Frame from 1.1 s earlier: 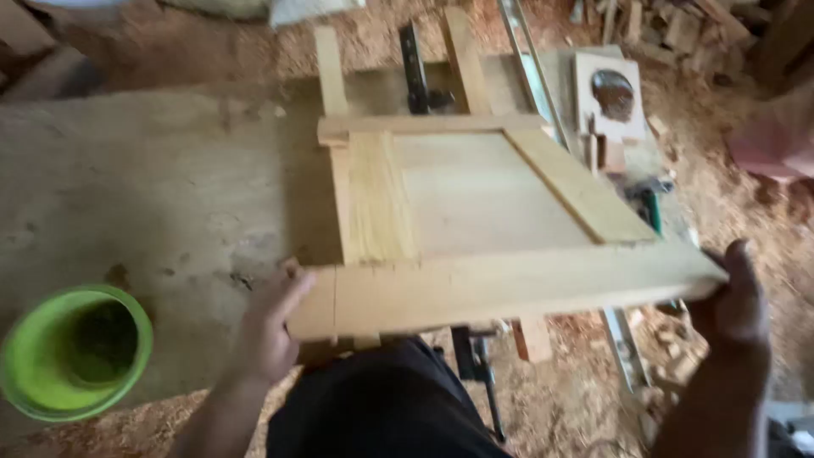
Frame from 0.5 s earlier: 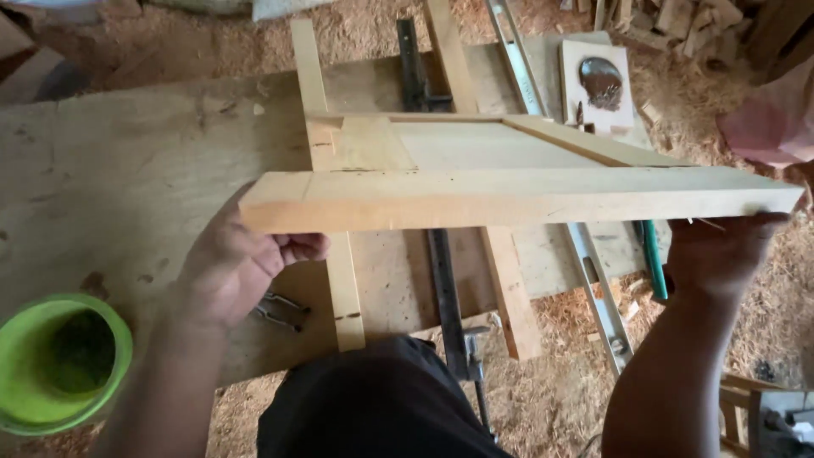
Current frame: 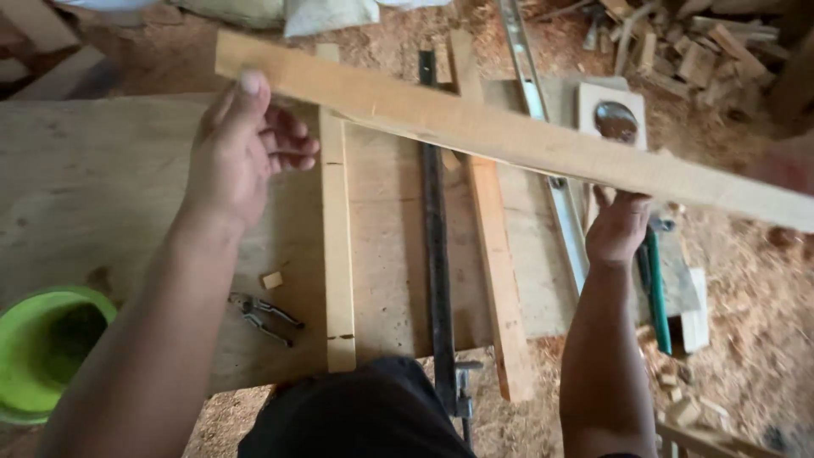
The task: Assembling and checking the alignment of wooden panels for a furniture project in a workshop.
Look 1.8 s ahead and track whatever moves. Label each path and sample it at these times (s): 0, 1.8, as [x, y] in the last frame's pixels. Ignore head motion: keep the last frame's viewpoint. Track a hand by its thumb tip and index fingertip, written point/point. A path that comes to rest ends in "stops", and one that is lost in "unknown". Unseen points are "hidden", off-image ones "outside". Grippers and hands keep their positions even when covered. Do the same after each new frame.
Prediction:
wooden framed panel: [477, 137] outside
left hand: [250, 80]/[277, 108] outside
right hand: [647, 199]/[643, 170] [266, 229]/[272, 223]

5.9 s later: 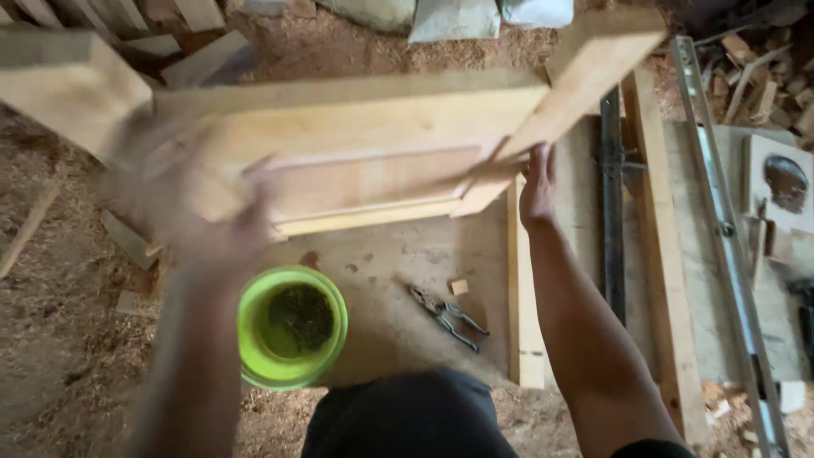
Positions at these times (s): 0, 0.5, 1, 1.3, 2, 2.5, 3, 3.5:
wooden framed panel: [371, 172] [360, 147] [370, 154] [369, 169] [367, 165] [363, 173] stops
left hand: [265, 167]/[219, 131] [209, 178]/[192, 172] [279, 173]/[247, 180] [283, 186]/[250, 192] [283, 188]/[242, 180] [388, 316]/[379, 298] outside outside
right hand: [543, 148]/[546, 135] [517, 145]/[507, 141] [457, 163]/[488, 171] [452, 172]/[484, 181] [460, 191]/[488, 184] [482, 325]/[486, 312] outside outside

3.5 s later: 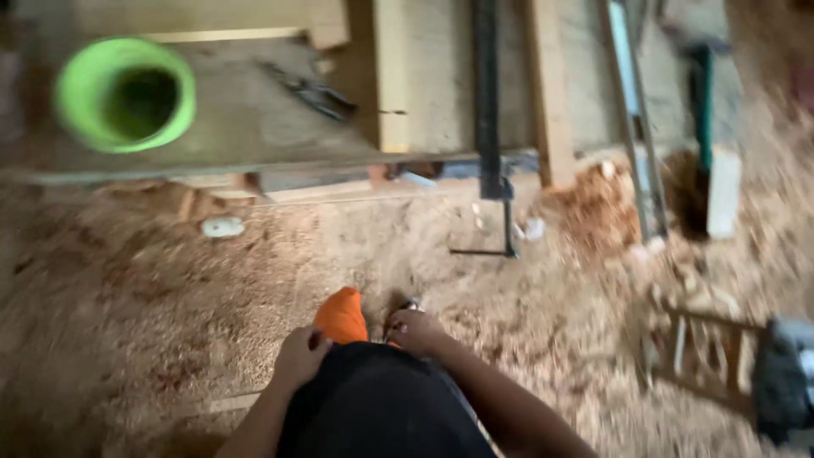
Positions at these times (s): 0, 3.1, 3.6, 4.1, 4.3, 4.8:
wooden framed panel: [210, 10] [210, 10] [210, 10] [210, 10] outside outside
metal try square: hidden [232, 252] [191, 70] outside outside outside
left hand: [328, 338]/[319, 331] [228, 251]/[238, 255] [173, 59]/[179, 75] outside outside outside
right hand: [393, 335]/[393, 325] [302, 248]/[285, 254] [267, 134]/[258, 132] outside outside outside

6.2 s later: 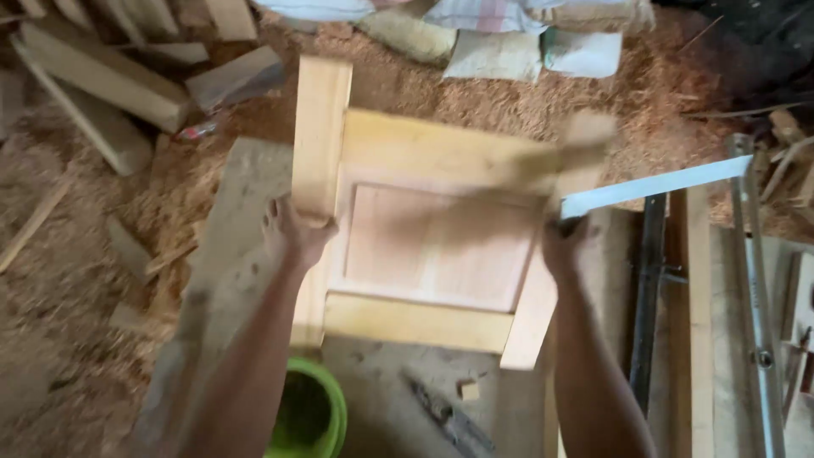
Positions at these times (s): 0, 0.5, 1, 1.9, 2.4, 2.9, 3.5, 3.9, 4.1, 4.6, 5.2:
wooden framed panel: [435, 242] [443, 321] [438, 356] [425, 375] [421, 397] [413, 398] [406, 395] [410, 387] [413, 382] [419, 373] [419, 372]
metal try square: [636, 188] [719, 332] [572, 377] [373, 333] [381, 310] [350, 315] [341, 310] [316, 320] [316, 311] [317, 309] [323, 304]
left hand: [337, 224]/[293, 194] [298, 286]/[237, 247] [282, 278]/[237, 222] [275, 293]/[240, 236] [269, 311]/[236, 247] [269, 313]/[230, 255] [296, 355]/[230, 249] [308, 325]/[210, 256] [304, 314]/[215, 251] [301, 307]/[220, 246] [305, 305]/[213, 244]
right hand: [548, 220]/[568, 214] [591, 320]/[642, 314] [472, 434]/[505, 429] [378, 360]/[372, 353] [378, 357]/[377, 358] [348, 358]/[347, 361] [332, 354]/[336, 357] [324, 356]/[325, 358] [327, 356]/[327, 357] [340, 353]/[345, 353] [363, 361]/[365, 345]

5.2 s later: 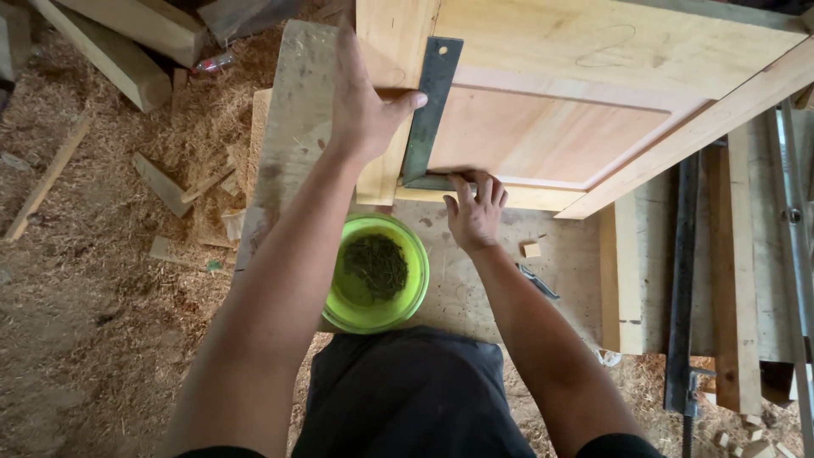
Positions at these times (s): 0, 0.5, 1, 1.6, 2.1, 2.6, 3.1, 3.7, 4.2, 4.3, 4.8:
metal try square: [427, 114] [425, 116] [426, 123] [425, 118] [425, 120] [422, 117] [440, 125] [449, 121] [439, 118] [440, 118] [429, 118]
right hand: [448, 199]/[453, 176] [447, 197]/[447, 179] [452, 197]/[449, 180] [449, 195]/[442, 179] [451, 195]/[445, 178] [447, 197]/[442, 179] [464, 198]/[460, 181] [467, 197]/[464, 179] [459, 195]/[454, 180] stops

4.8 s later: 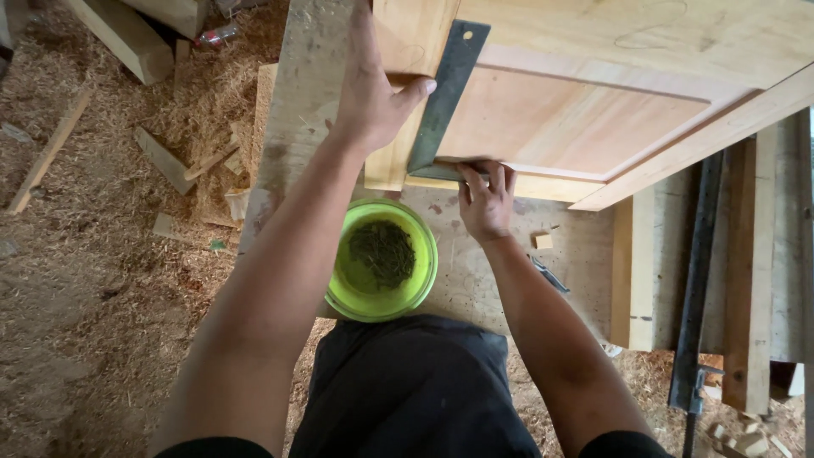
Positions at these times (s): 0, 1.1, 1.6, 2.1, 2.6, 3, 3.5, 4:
metal try square: [443, 102] [442, 101] [443, 101] [443, 100] [443, 99] [442, 100] [440, 144] [469, 37]
left hand: [430, 81]/outside [432, 81]/outside [431, 80]/outside [431, 78]/outside [431, 79]/outside [429, 79]/outside [422, 87]/outside [442, 145]/[376, 34]
right hand: [464, 184]/[460, 166] [465, 185]/[460, 167] [464, 184]/[460, 167] [465, 184]/[460, 166] [464, 183]/[460, 165] [465, 182]/[459, 166] [474, 184]/[478, 175] [502, 171]/[507, 159]

